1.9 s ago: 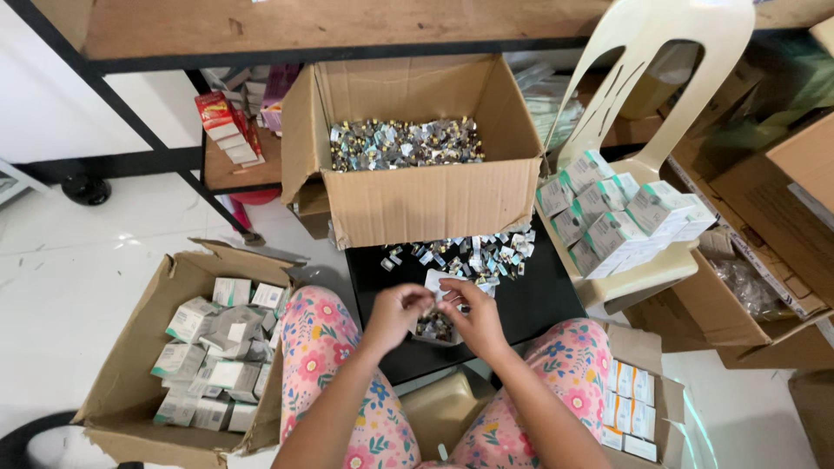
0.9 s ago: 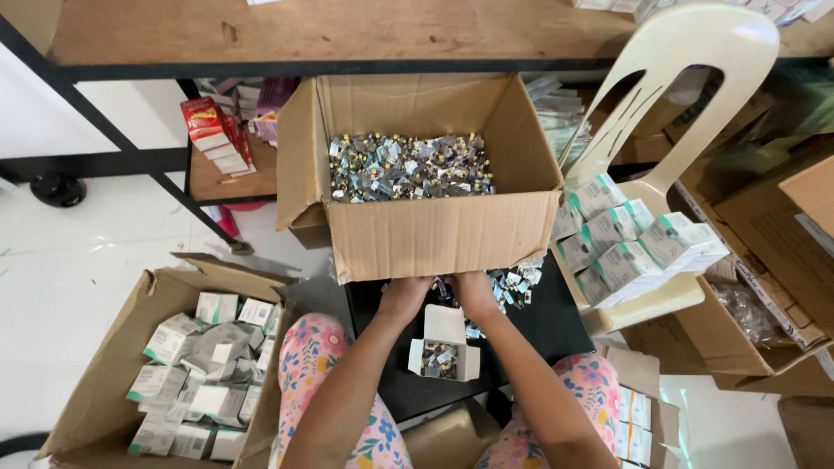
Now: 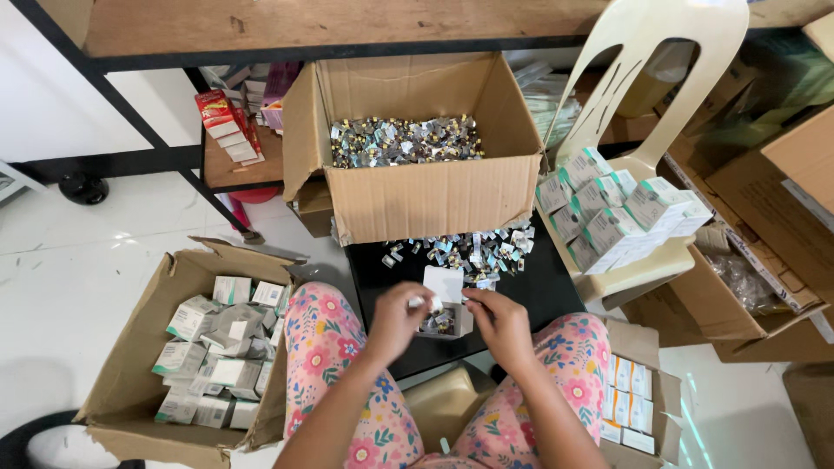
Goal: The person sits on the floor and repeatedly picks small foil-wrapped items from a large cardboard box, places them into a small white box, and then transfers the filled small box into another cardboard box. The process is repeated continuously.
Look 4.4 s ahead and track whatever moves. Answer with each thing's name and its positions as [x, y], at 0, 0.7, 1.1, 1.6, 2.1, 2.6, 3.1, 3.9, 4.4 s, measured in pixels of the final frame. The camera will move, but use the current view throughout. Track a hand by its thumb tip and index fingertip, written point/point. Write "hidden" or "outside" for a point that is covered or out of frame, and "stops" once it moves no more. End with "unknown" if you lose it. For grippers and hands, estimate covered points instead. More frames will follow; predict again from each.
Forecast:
small foil-wrapped capsule: hidden hidden hidden hidden [411, 260] [428, 292] [422, 285] [431, 302] [426, 291]
left hand: [428, 304]/[428, 296] [423, 311]/[433, 296] [433, 266]/[443, 250] [432, 253]/[425, 241] [406, 263]/[409, 257] [422, 298]/[426, 293] [416, 292]/[419, 287] [423, 302]/[427, 299] [418, 298]/[422, 293]
right hand: [470, 305]/[467, 292] [451, 315]/[454, 303] [458, 277]/[450, 252] [473, 265]/[472, 256] [478, 279]/[478, 271] [455, 306]/[452, 298] [454, 302]/[452, 295] [446, 305]/[439, 288] [462, 304]/[457, 295]

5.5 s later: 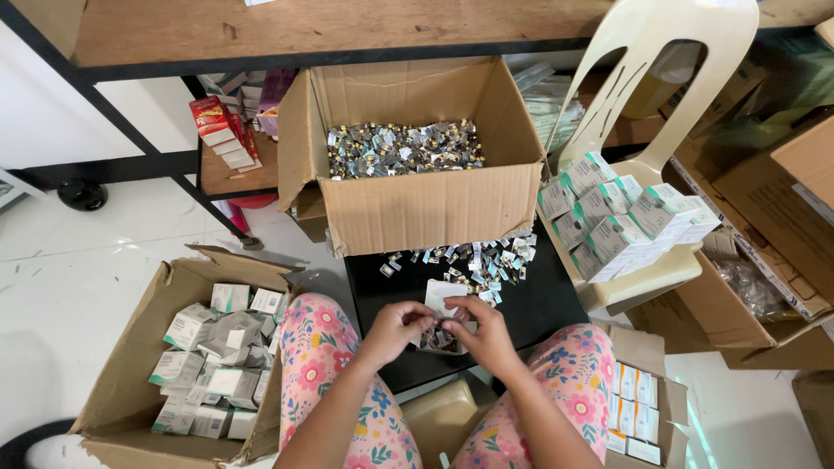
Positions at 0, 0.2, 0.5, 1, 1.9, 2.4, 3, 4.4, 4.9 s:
left hand: [431, 319]/[435, 316] [429, 321]/[430, 317] [434, 319]/[437, 307] [421, 259]/[418, 248] [414, 252]/[414, 246] [432, 312]/[428, 299] [430, 325]/[439, 303] [438, 277]/[442, 251] [433, 244]/[427, 235]
right hand: [446, 326]/[449, 306] [456, 306]/[455, 299] [439, 323]/[442, 317] [475, 263]/[477, 252] [465, 257]/[466, 248] [456, 307]/[454, 300] [469, 312]/[462, 302] [455, 279]/[458, 254] [472, 258]/[474, 255]

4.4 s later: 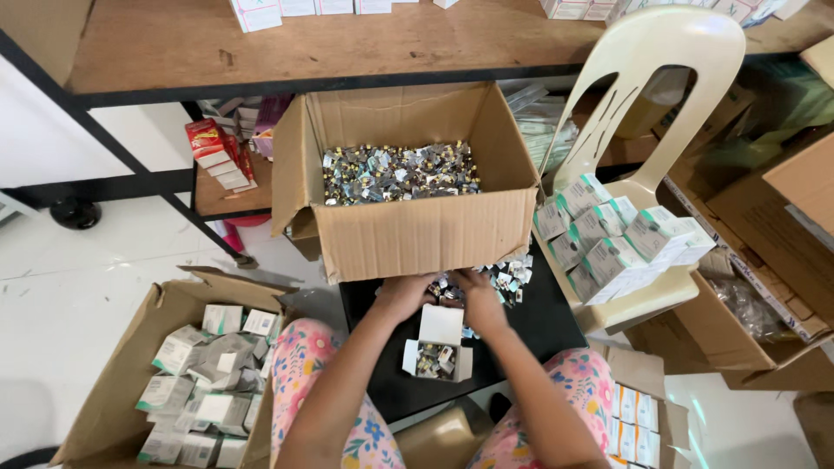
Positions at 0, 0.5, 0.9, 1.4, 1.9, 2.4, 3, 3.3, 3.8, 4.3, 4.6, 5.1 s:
small foil-wrapped capsule: hidden hidden hidden hidden hidden hidden [456, 322] [444, 345] [453, 335] [450, 335] hidden hidden
left hand: [433, 299]/[437, 273] [428, 265]/[421, 256] [419, 317]/[416, 314] [438, 349]/[433, 339] [421, 313]/[419, 303] [425, 263]/[419, 259] [413, 297]/[410, 290] [428, 341]/[425, 335] [432, 352]/[431, 345] [432, 350]/[429, 341] [430, 348]/[426, 339] [430, 355]/[433, 332]
right hand: [450, 302]/[453, 276] [467, 280]/[469, 276] [447, 349]/[444, 321] [451, 341]/[452, 330] [464, 287]/[461, 280] [450, 273]/[450, 266] [454, 330]/[452, 320] [449, 355]/[449, 341] [456, 343]/[454, 329] [452, 344]/[451, 332] [452, 359]/[444, 347] [455, 350]/[452, 332]

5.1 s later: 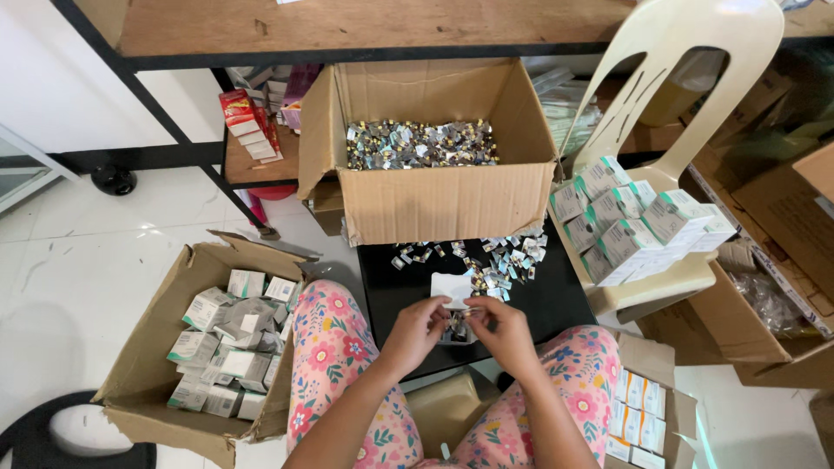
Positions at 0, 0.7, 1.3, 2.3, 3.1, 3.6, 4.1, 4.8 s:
left hand: [444, 324]/[448, 302] [448, 320]/[452, 300] [433, 274]/[452, 260] [436, 297]/[433, 292] [454, 331]/[455, 314] [455, 328]/[455, 319] [435, 260]/[435, 250] [437, 257]/[435, 251]
right hand: [469, 319]/[467, 302] [485, 307]/[488, 300] [476, 293]/[471, 262] [480, 299]/[483, 291] [467, 321]/[465, 310] [472, 316]/[466, 305] [486, 259]/[482, 251] [485, 281]/[482, 268]

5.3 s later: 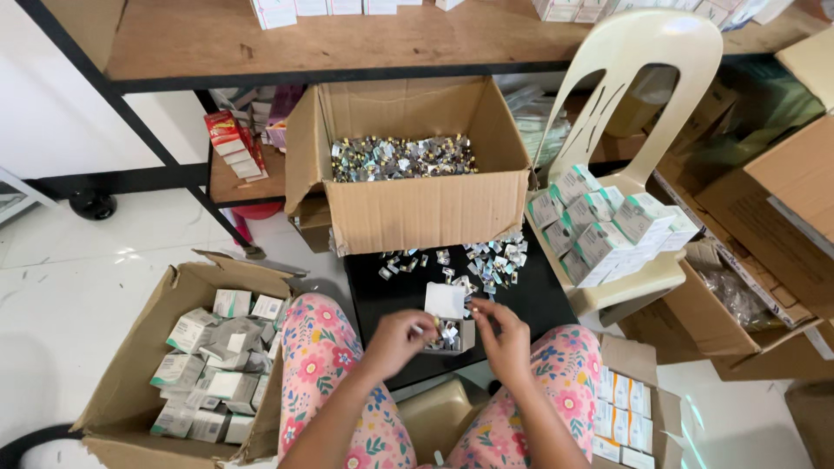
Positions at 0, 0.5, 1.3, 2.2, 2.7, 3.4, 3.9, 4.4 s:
small foil-wrapped capsule: hidden hidden hidden hidden [403, 269] [425, 317] hidden hidden
left hand: [432, 334]/[430, 329] [441, 343]/[439, 330] [424, 268]/[423, 266] [437, 318]/[442, 309] [397, 276]/[399, 269] [428, 319]/[426, 315] [436, 278]/[440, 271] [422, 278]/[419, 273]
right hand: [477, 313]/[475, 300] [466, 323]/[470, 311] [447, 259]/[450, 252] [473, 270]/[471, 265] [455, 273]/[453, 269] [456, 261]/[458, 255] [482, 284]/[480, 276] [472, 284]/[476, 282]

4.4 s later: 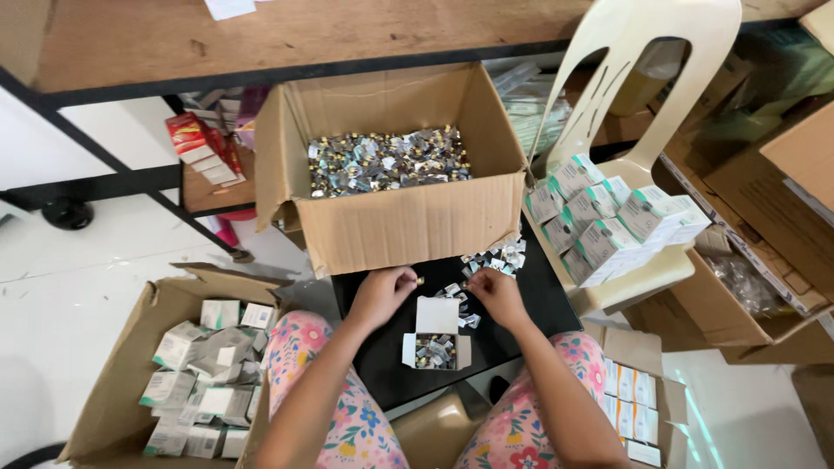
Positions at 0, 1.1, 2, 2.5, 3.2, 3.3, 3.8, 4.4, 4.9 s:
small white carton with open lid: [437, 343] [433, 341] [409, 323] stops
left hand: [415, 285]/[412, 279] [410, 342]/[415, 331] [458, 351]/[457, 336] [420, 334]/[422, 323] [390, 314]/[389, 304] [392, 316]/[392, 306] [427, 338]/[429, 330] [478, 345]/[477, 333] [463, 354]/[466, 348]
right hand: [469, 286]/[473, 284] [475, 310]/[474, 305] [481, 304]/[482, 300] [476, 315]/[474, 307] [417, 323]/[419, 316] [423, 319]/[425, 312] [476, 310]/[480, 302] [483, 308]/[483, 299] [465, 311]/[464, 304]

